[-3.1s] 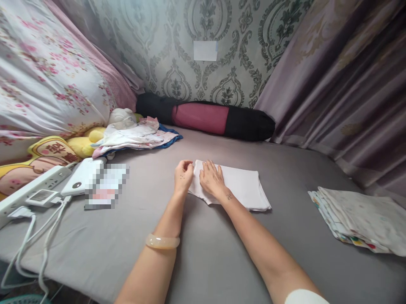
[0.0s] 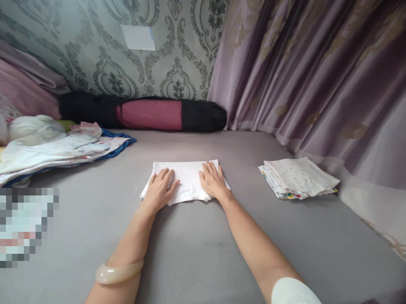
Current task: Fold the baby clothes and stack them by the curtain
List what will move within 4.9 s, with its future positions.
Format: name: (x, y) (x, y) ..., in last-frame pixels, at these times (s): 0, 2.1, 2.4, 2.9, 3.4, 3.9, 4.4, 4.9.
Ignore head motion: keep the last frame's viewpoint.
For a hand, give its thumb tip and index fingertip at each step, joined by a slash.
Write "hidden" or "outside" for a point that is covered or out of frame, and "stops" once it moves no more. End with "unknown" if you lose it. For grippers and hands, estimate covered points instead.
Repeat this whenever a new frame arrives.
folded plain white baby garment: (187, 181) (186, 182) (196, 177) (262, 166) (324, 173) (331, 172) (318, 177) (310, 177)
left hand: (177, 181)/(175, 172) (165, 173)/(153, 176) (174, 163)/(163, 166) (239, 151)/(232, 156) (294, 159)/(287, 164) (300, 165)/(293, 169) (287, 172)/(283, 176) (284, 177)/(280, 172)
right hand: (200, 172)/(203, 165) (221, 177)/(220, 175) (228, 171)/(227, 169) (287, 153)/(289, 153) (344, 154)/(341, 158) (355, 153)/(355, 154) (345, 161)/(344, 160) (333, 168)/(329, 165)

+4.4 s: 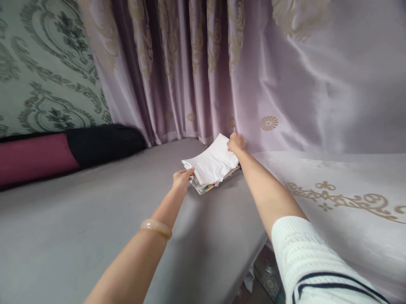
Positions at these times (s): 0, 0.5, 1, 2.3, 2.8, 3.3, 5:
folded plain white baby garment: (212, 163) (210, 165) (147, 186) stops
left hand: (195, 168)/(194, 173) (196, 173)/(195, 169) (201, 183)/(196, 174) (78, 228)/(75, 220) (76, 227)/(71, 219) (76, 226)/(72, 218) unknown
right hand: (231, 143)/(230, 142) (228, 150)/(227, 149) (227, 156)/(229, 154) (201, 161)/(205, 156) unknown

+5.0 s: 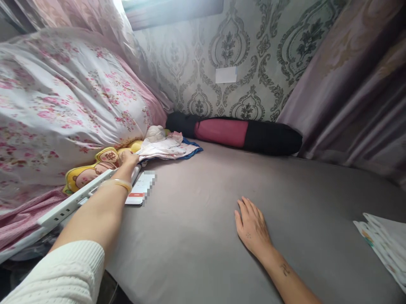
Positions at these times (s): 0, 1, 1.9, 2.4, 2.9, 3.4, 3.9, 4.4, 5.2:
white baby tie-front top with blue trim: (161, 148) (165, 146) (220, 157) (245, 174) (252, 191) (255, 186) (276, 188) (270, 196) (265, 200)
left hand: (140, 156)/(138, 154) (149, 134)/(146, 134) (210, 142)/(208, 144) (235, 162)/(232, 163) (267, 182)/(261, 179) (279, 220)/(267, 206) (257, 193)/(260, 193) (247, 170)/(245, 171) (247, 179)/(240, 181)
right hand: (238, 212)/(237, 202) (238, 212)/(238, 202) (239, 212)/(238, 201) (257, 200)/(253, 194) (272, 194)/(270, 191) (292, 189)/(290, 188) (324, 188)/(319, 184) (308, 193)/(301, 193) (300, 196)/(296, 197)

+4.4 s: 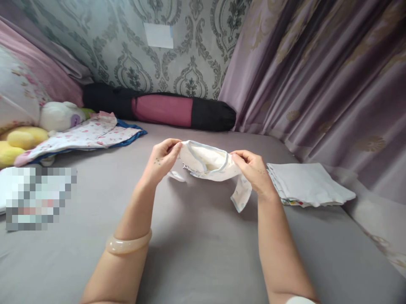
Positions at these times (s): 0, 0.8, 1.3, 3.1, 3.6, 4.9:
white baby tie-front top with blue trim: (208, 165) (204, 168) (204, 169) (199, 197) (205, 174) (204, 164)
left hand: (184, 144)/(185, 146) (184, 153)/(181, 156) (178, 155)/(176, 157) (184, 141)/(173, 136) (188, 140)/(183, 139) (185, 119)/(183, 122)
right hand: (233, 155)/(229, 156) (227, 159)/(226, 160) (229, 158)/(226, 161) (240, 153)/(231, 154) (244, 152)/(235, 151) (237, 131)/(233, 134)

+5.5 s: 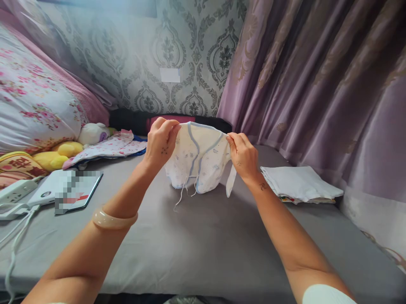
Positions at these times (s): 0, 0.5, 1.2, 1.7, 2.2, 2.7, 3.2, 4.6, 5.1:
white baby tie-front top with blue trim: (198, 159) (190, 190) (191, 206) (193, 193) (194, 191) (193, 189) (191, 189) (194, 192) (194, 191)
left hand: (178, 127)/(181, 127) (160, 130)/(163, 129) (182, 169)/(180, 170) (184, 161)/(182, 163) (184, 162)/(181, 164) (165, 160)/(158, 169) unknown
right hand: (229, 139)/(225, 137) (229, 144)/(225, 146) (209, 172)/(209, 176) (210, 166)/(210, 169) (210, 165)/(210, 166) (217, 183)/(218, 187) (221, 200)/(217, 194) (248, 177)/(247, 178) (248, 172)/(248, 171)

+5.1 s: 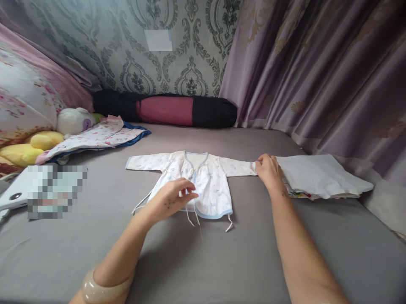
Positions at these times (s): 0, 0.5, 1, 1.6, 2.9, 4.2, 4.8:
left hand: (198, 195)/(197, 196) (231, 216)/(231, 210) (238, 213)/(235, 205) (185, 207)/(184, 199) (186, 191)/(188, 192) (171, 188)/(168, 195) (148, 190)/(143, 195)
right hand: (255, 163)/(256, 161) (229, 176)/(226, 175) (230, 172)/(227, 174) (195, 196)/(195, 191) (196, 178)/(199, 181) (208, 165)/(208, 161) (226, 196)/(228, 195)

